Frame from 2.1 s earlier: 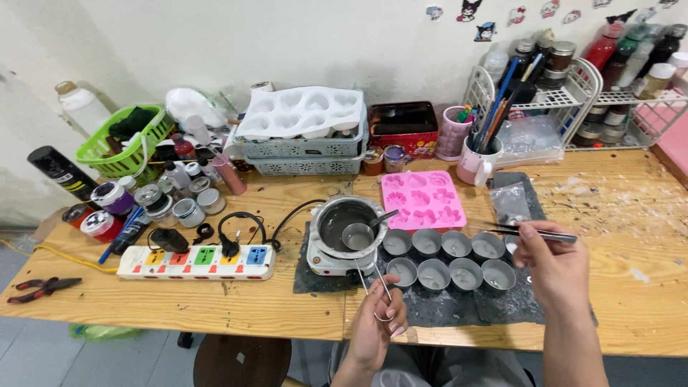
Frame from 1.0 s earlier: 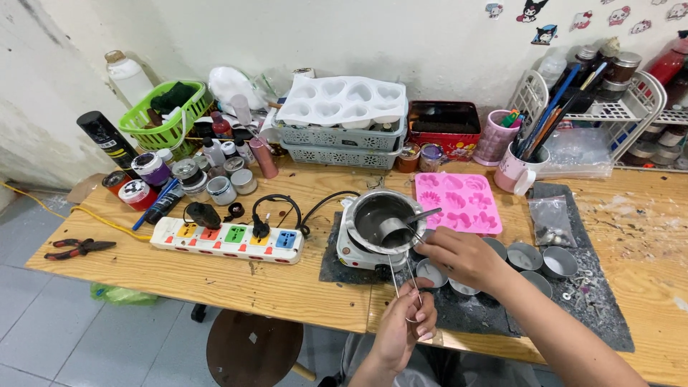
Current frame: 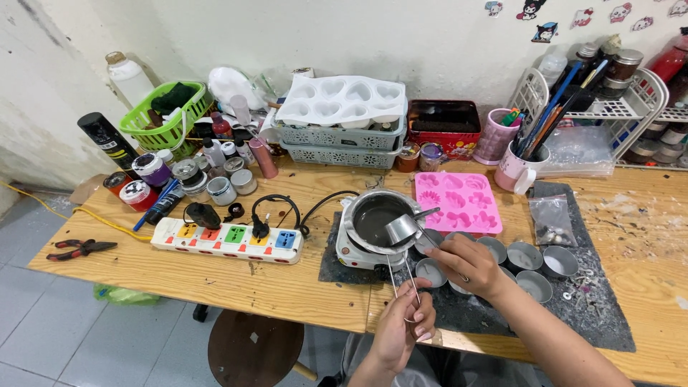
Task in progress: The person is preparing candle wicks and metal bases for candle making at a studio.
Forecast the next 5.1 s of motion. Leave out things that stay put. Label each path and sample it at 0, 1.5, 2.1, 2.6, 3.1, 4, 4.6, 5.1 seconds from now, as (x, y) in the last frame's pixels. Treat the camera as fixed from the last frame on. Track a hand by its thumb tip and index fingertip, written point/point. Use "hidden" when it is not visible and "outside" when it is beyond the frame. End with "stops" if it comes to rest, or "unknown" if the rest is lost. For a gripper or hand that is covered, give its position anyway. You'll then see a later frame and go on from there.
metal tweezers: (432, 243) (434, 242) (427, 193) (518, 175) (644, 285) (638, 314) (560, 286) (468, 235)
small round metal candle cup: (401, 229) (401, 226) (396, 199) (478, 177) (589, 279) (566, 300) (507, 317) (507, 317)
right hand: (435, 255)/(430, 244) (439, 253)/(427, 241) (419, 198)/(411, 187) (505, 176)/(501, 166) (633, 281)/(626, 272) (626, 307)/(619, 296) (542, 281)/(547, 278) (459, 238)/(461, 231)

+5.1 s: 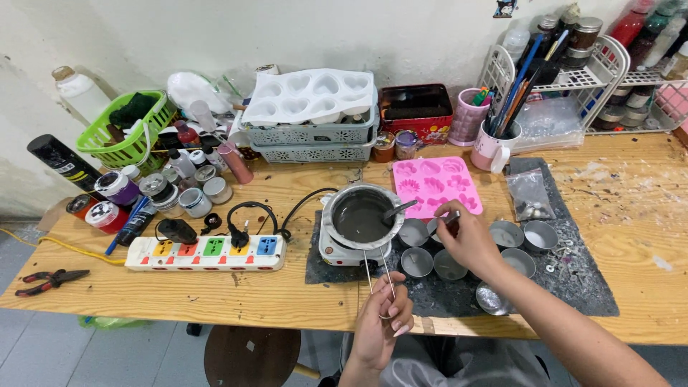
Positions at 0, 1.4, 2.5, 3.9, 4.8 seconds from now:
metal tweezers: (447, 219) (548, 209) (562, 307) (502, 222) (622, 254)
left hand: (386, 286)/(403, 280) (372, 278)/(392, 276) (403, 304)/(400, 279) (427, 304)/(426, 297) (554, 294)/(538, 262)
right hand: (439, 224)/(440, 216) (540, 215)/(543, 204) (550, 302)/(557, 289) (500, 226)/(503, 218) (557, 264)/(556, 252)

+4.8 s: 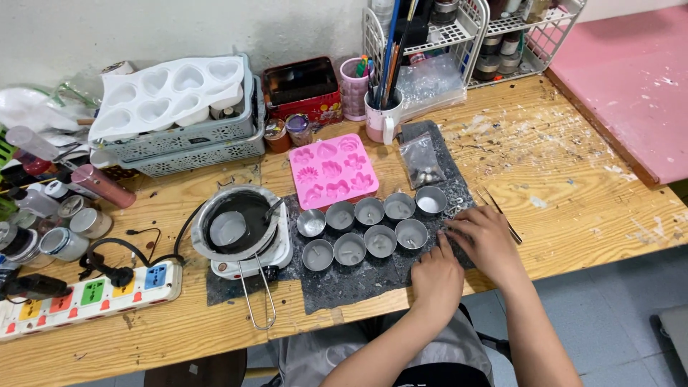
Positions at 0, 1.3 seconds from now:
left hand: (455, 264)/(439, 235) (473, 277)/(474, 266)
right hand: (452, 235)/(450, 224) (486, 275)/(483, 265)

